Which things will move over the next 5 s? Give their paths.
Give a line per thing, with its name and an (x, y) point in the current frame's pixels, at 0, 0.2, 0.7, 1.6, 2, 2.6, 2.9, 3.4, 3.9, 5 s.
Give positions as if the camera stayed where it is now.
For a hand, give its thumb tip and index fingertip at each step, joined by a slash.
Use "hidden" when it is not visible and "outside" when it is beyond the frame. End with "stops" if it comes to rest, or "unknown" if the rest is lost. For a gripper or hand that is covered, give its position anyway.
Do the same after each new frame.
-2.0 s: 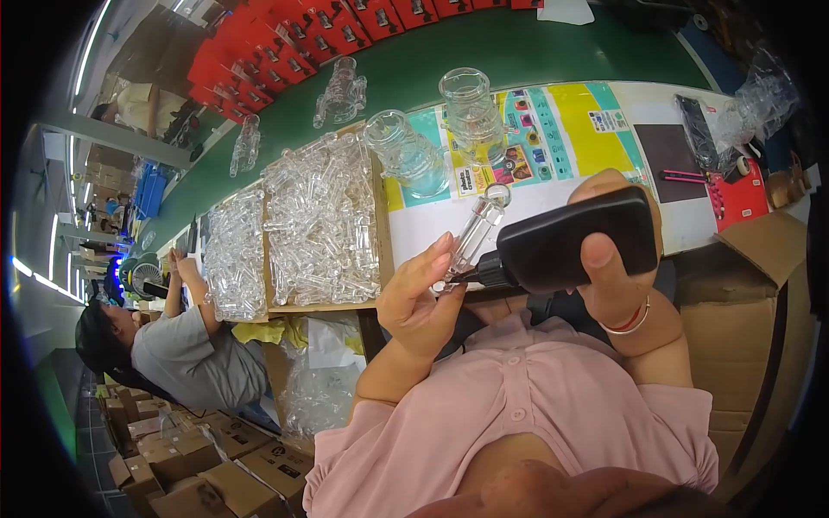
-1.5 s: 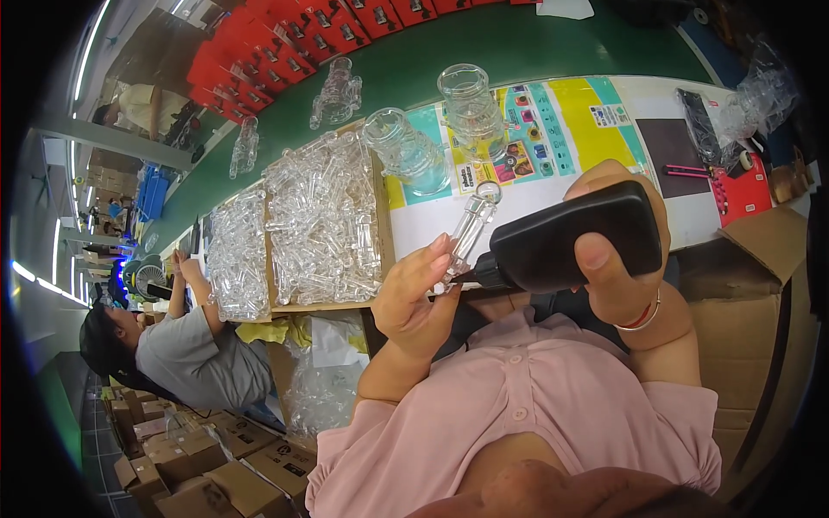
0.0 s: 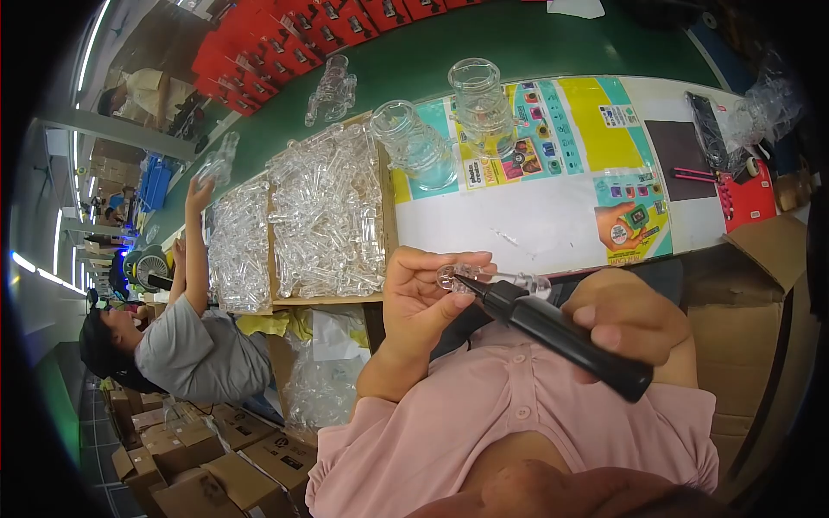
black glue bottle: (567, 341) (548, 353) (543, 355) (585, 178) (592, 185) (597, 203) (601, 261) (577, 311) (584, 263) (566, 348)
clear plastic arm piece: (494, 281) (483, 262) (459, 242) (452, 191) (444, 205) stops
clear plastic arm piece: hidden hidden hidden hidden hidden (474, 240) (504, 239) (501, 238) (500, 242) (495, 278)
left hand: (470, 300)/(444, 263) (468, 290)/(433, 263) (463, 280)/(432, 267) (461, 207)/(442, 188) (372, 241)/(359, 237) (458, 269)/(446, 236) (489, 281)/(469, 251) (483, 287)/(463, 260) (483, 286)/(465, 264) (477, 296)/(456, 258)
right hand: (567, 369)/(595, 332) (564, 365)/(574, 359) (545, 374)/(570, 363) (607, 163)/(596, 157) (612, 169)/(598, 162) (645, 180)/(611, 151) (641, 266)/(639, 199) (580, 332)/(630, 291) (599, 271)/(626, 210) (575, 375)/(616, 355)

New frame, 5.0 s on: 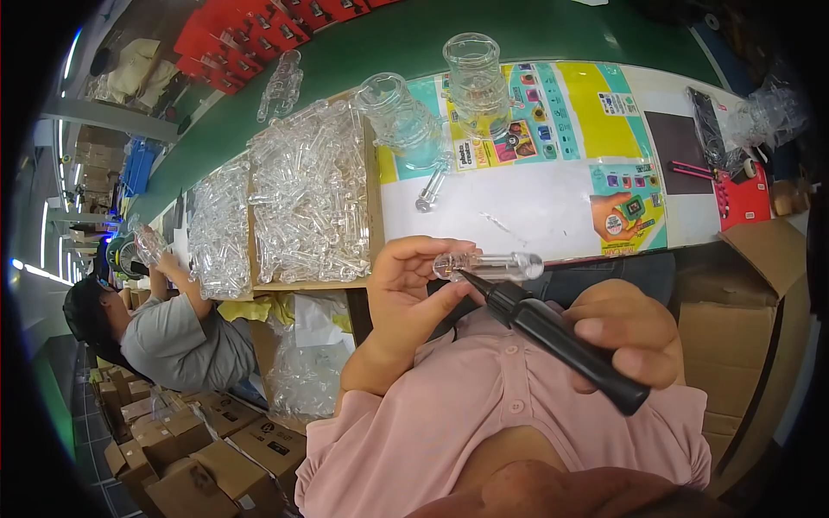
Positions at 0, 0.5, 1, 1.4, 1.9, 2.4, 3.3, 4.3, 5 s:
black glue bottle: (565, 347) (568, 334) (536, 351) (537, 347) (627, 94) (611, 94) stops
clear plastic arm piece: (488, 267) (497, 272) (478, 244) (459, 228) (483, 225) (523, 190) (580, 185) hidden (481, 275)
clear plastic figure body: (477, 87) (477, 87) (477, 87) (477, 87) (477, 87) (477, 87) (510, 144) (464, 338) (394, 260)
left hand: (468, 286)/(446, 244) (468, 291)/(442, 252) (464, 278)/(428, 249) (452, 264)/(433, 253) (480, 227)/(465, 188) (510, 175)/(517, 170) (531, 216)/(476, 141) (471, 347)/(474, 285) (439, 327)/(415, 244)
right hand: (574, 375)/(620, 359) (578, 356)/(617, 337) (547, 367)/(581, 379) (544, 366)/(580, 371) (648, 98)/(648, 90) (580, 118)/(580, 89) (601, 151)/(576, 126) (550, 328)/(463, 278) (489, 199)/(452, 193)

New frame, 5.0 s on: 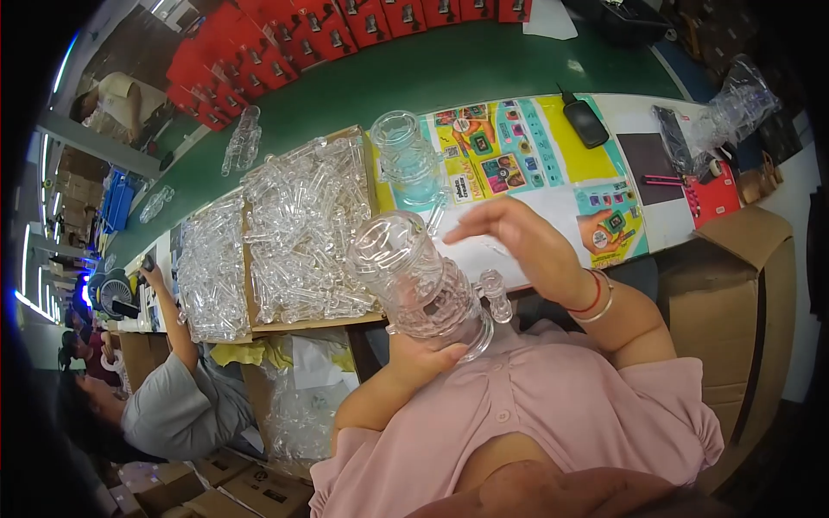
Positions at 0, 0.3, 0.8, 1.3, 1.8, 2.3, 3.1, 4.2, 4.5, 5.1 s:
clear plastic arm piece: (435, 218) (435, 218) (435, 218) (435, 218) (462, 230) (502, 281) hidden (560, 232) (577, 182) (450, 58)
clear plastic arm piece: (495, 295) (518, 266) (464, 229) (375, 310) (375, 334) (412, 327) hidden hidden (532, 268) (404, 84)
clear plastic figure body: (417, 287) (439, 282) (405, 283) (391, 307) (384, 295) (435, 279) (503, 423) (493, 267) (531, 164) (424, 63)
left hand: (463, 348)/(427, 274) (477, 339)/(431, 271) (474, 360)/(438, 285) (367, 337)/(379, 286) (393, 336)/(360, 284) (453, 334)/(409, 271) (466, 383)/(472, 300) (475, 317)/(418, 239) (482, 276)/(423, 204) (454, 297)/(449, 294)
right hand: (505, 222)/(469, 220) (514, 279)/(497, 258) (478, 322)/(489, 267) (465, 237)/(451, 224) (481, 236)/(468, 219) (515, 286)/(490, 251) (511, 400)/(453, 374) (519, 262)/(517, 214) (547, 212)/(527, 206) (458, 79)/(457, 74)

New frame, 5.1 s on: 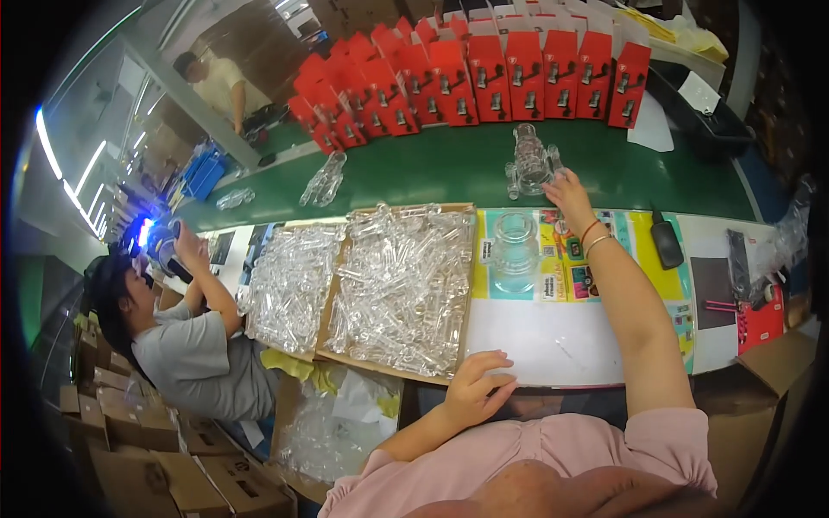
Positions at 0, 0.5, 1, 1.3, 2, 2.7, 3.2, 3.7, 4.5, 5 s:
black glue bottle: (666, 242) (666, 242) (666, 242) (666, 242) (659, 236) (667, 304) (659, 353) (633, 388) (637, 375) (614, 428)
clear plastic arm piece: (554, 163) (537, 186) stops
clear plastic arm piece: (512, 180) (489, 192) stops
clear plastic figure body: (531, 162) (511, 180) stops
clear plastic arm piece: hidden hidden hidden hidden (315, 303) (557, 332) (573, 357) (573, 359) (566, 360) (551, 357)
left hand: (512, 382)/(510, 379) (504, 386)/(499, 384) (419, 349)/(413, 347) (303, 322)/(291, 324) (316, 320)/(309, 306) (537, 347)/(532, 322) (552, 383)/(544, 360) (549, 389)/(543, 366) (539, 389)/(542, 373) (529, 381)/(539, 370)
right hand: (555, 179)/(554, 173) (570, 345)/(565, 316) (603, 338)/(602, 319) (687, 254)/(699, 240) (658, 241)/(674, 233) (689, 313)/(685, 280) (692, 341)/(672, 305) (637, 398)/(650, 348) (634, 385)/(643, 345) (592, 459)/(626, 424)

